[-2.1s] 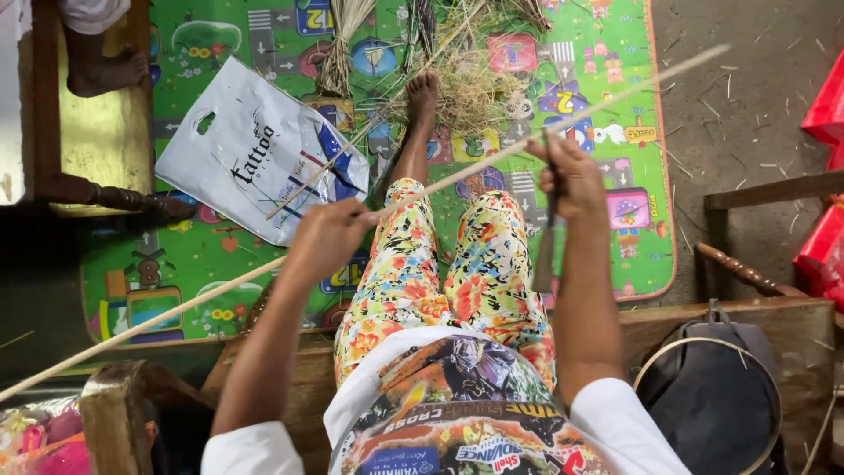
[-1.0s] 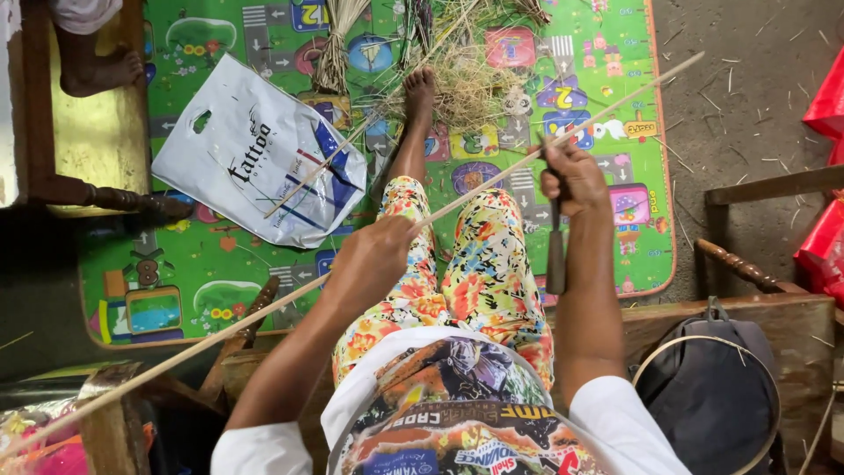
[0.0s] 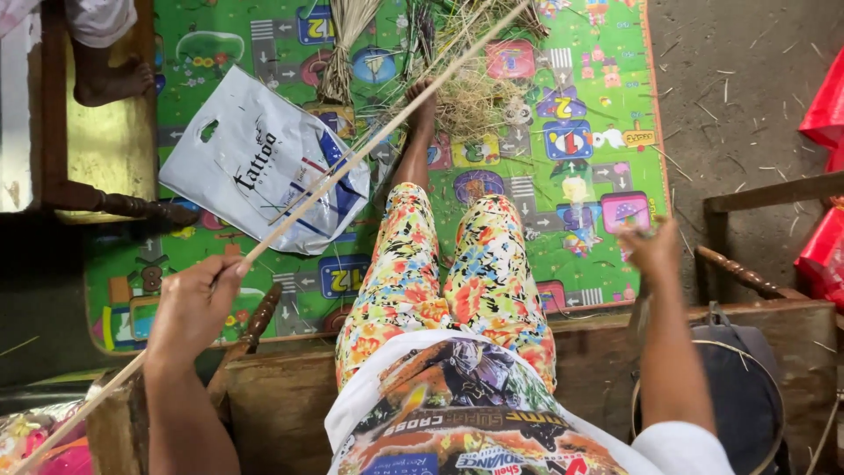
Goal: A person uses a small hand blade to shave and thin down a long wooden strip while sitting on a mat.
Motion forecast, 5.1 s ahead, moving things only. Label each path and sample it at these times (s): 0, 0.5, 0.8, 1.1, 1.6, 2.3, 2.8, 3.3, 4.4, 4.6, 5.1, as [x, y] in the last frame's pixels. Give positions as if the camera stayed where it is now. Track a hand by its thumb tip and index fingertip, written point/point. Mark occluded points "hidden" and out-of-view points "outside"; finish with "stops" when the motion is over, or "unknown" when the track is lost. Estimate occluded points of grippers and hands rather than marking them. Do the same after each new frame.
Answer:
long pale wooden strip: [264, 245] [305, 236] [334, 240] [336, 245] [347, 258] [465, 207] [760, 82] [441, 192] [283, 242] [290, 251] [389, 241]
left hand: [242, 268]/[247, 268] [316, 237]/[320, 239] [344, 237]/[350, 239] [346, 238]/[353, 240] [367, 244]/[372, 246] [433, 233]/[430, 239] [368, 212]/[348, 183] [448, 190]/[448, 173] [320, 237]/[324, 246] [297, 251]/[302, 260] [363, 251]/[366, 256]
right hand: [624, 231]/[650, 222] [560, 319]/[565, 321] [543, 341]/[548, 340] [546, 330]/[552, 331] [573, 276]/[581, 280] [516, 174]/[515, 174] [766, 74]/[763, 60] [458, 182]/[471, 179] [645, 162]/[671, 158] [669, 175]/[695, 177] [660, 172]/[656, 174]

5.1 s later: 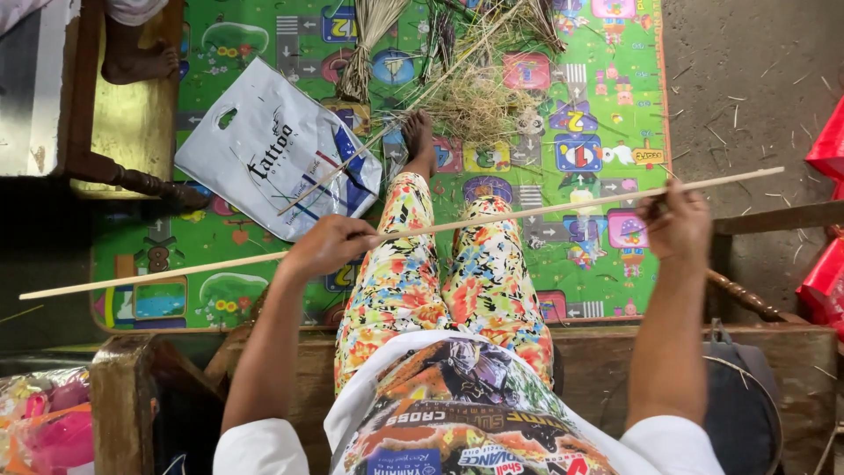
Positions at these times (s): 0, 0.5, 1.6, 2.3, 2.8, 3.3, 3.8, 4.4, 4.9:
long pale wooden strip: [402, 234] [414, 268] [406, 274] [425, 277] [458, 288] [476, 284] [487, 281] [461, 317] [461, 328]
tangled pile of straw-coloured shavings: [481, 106] [481, 106] [481, 106] [481, 106] [481, 106] [481, 106] [481, 106] [481, 106] [496, 136]
left hand: [378, 240]/[379, 246] [397, 274]/[402, 276] [392, 280]/[395, 282] [401, 288]/[402, 286] [408, 308]/[408, 303] [422, 300]/[427, 290] [438, 297]/[446, 280] [473, 152]/[477, 102] [447, 128]/[441, 133]
right hand: [673, 185]/[668, 187] [642, 225]/[630, 226] [633, 226]/[618, 228] [639, 233]/[624, 235] [650, 246]/[634, 246] [649, 252]/[633, 251] [650, 262]/[634, 261] [651, 274]/[637, 273] [643, 277]/[629, 276]

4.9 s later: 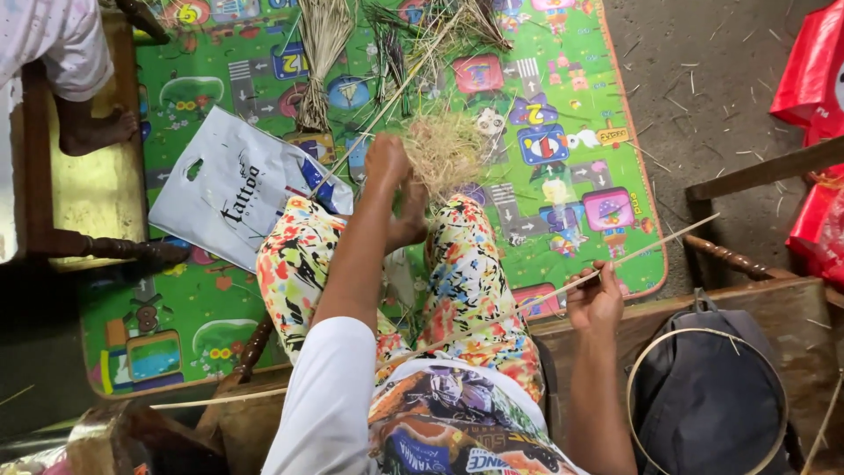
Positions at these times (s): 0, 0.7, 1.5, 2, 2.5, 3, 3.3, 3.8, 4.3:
long pale wooden strip: [446, 342] [439, 287] [423, 229] [417, 231] [417, 228] [413, 234] [418, 232] [415, 233] [405, 243]
thin flexible plant strip: hidden [437, 139] [436, 150] [444, 162] [425, 153] [406, 127] [421, 146] [446, 153] [344, 100]
tangled pile of straw-coloured shavings: [446, 149] [441, 169] [424, 170] stops
left hand: [400, 148]/[396, 153] [436, 118]/[437, 131] [418, 151]/[420, 135] [438, 160]/[444, 152] [411, 135]/[409, 127] [378, 119]/[379, 97] [377, 129]/[386, 122] [442, 153]/[438, 147] [322, 63]/[327, 71]
right hand: [613, 263]/[599, 264] [547, 205]/[536, 196] [462, 159]/[457, 152] [455, 164]/[450, 158] [448, 166]/[445, 161] [452, 168]/[446, 163] [464, 162]/[458, 157] [459, 161]/[456, 156] [455, 173]/[482, 161]

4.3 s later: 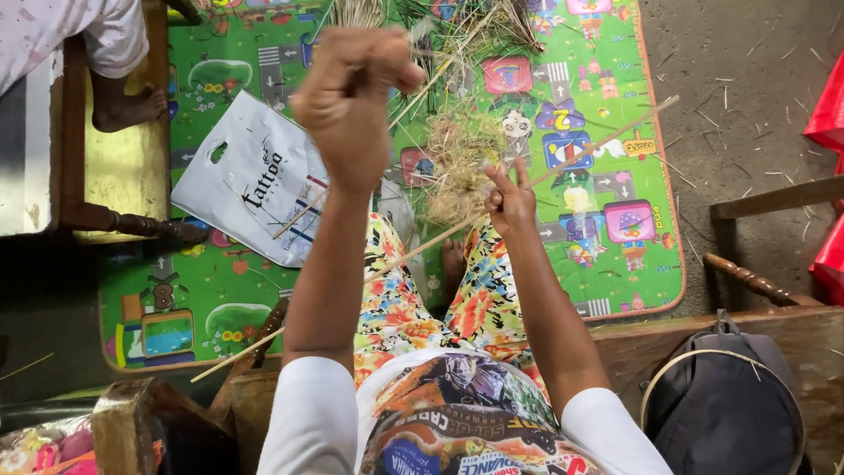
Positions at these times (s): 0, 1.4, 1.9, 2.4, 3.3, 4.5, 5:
long pale wooden strip: [440, 237] [476, 340] stops
thin flexible plant strip: [415, 86] [439, 167] [541, 260] [807, 463] [512, 230] [554, 390] [550, 375]
left hand: [398, 46]/[403, 55] [403, 155]/[407, 158] [460, 206]/[468, 201] [485, 279]/[489, 264] [474, 187]/[484, 200] [504, 432]/[513, 413] [505, 360]/[497, 343]
right hand: [491, 171]/[517, 161] [720, 294]/[783, 313] [607, 297]/[600, 294] outside [542, 256]/[540, 257] [616, 364]/[614, 392] [536, 434]/[562, 459]

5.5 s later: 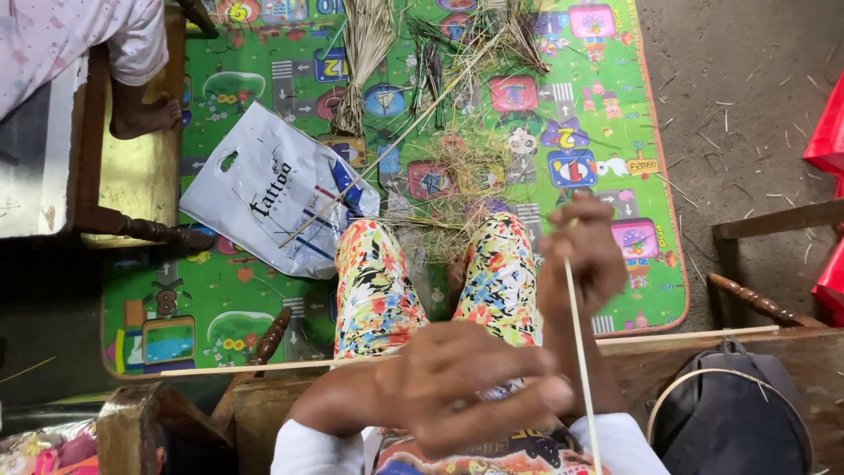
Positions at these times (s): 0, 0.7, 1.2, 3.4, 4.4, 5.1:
thin flexible plant strip: [580, 350] [571, 377] [551, 247] [595, 378] [573, 423] [477, 299]
left hand: [540, 423]/[559, 392] outside/[591, 462] [523, 247]/[523, 250] [397, 236]/[395, 231] [385, 241]/[385, 236] [400, 239]/[400, 232]
right hand: [559, 241]/[555, 261] [567, 200]/[565, 198] [557, 250]/[535, 229] [579, 266]/[579, 256] [591, 212]/[593, 227] [565, 391]/[580, 405]

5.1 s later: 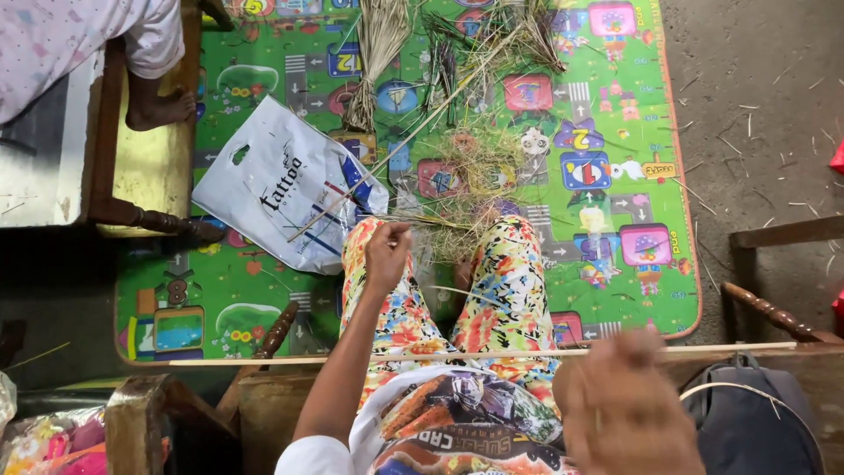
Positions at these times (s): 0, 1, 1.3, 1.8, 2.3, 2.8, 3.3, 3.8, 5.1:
long pale wooden strip: [483, 355] [483, 355] [483, 355] [483, 355] [483, 355] [483, 355] [478, 344] [489, 245] [564, 167]
thin flexible plant strip: [481, 300] [540, 284] [551, 320] [504, 308] [502, 246] [553, 333] [556, 336] [555, 380] hidden
left hand: [408, 235]/[408, 228] [536, 454]/[580, 450] [523, 258]/[529, 265] [466, 220]/[469, 224] [440, 227]/[438, 228] [464, 282]/[463, 279] [477, 348]/[482, 346] [480, 247]/[477, 245] [262, 118]/[264, 126]
right hand: [568, 396]/[582, 411] [527, 184]/[522, 183] [539, 182]/[536, 183] outside/[609, 472] [545, 297]/[525, 312] [548, 213]/[551, 213] [560, 234]/[560, 244] [539, 230]/[532, 224] [647, 188]/[638, 185]

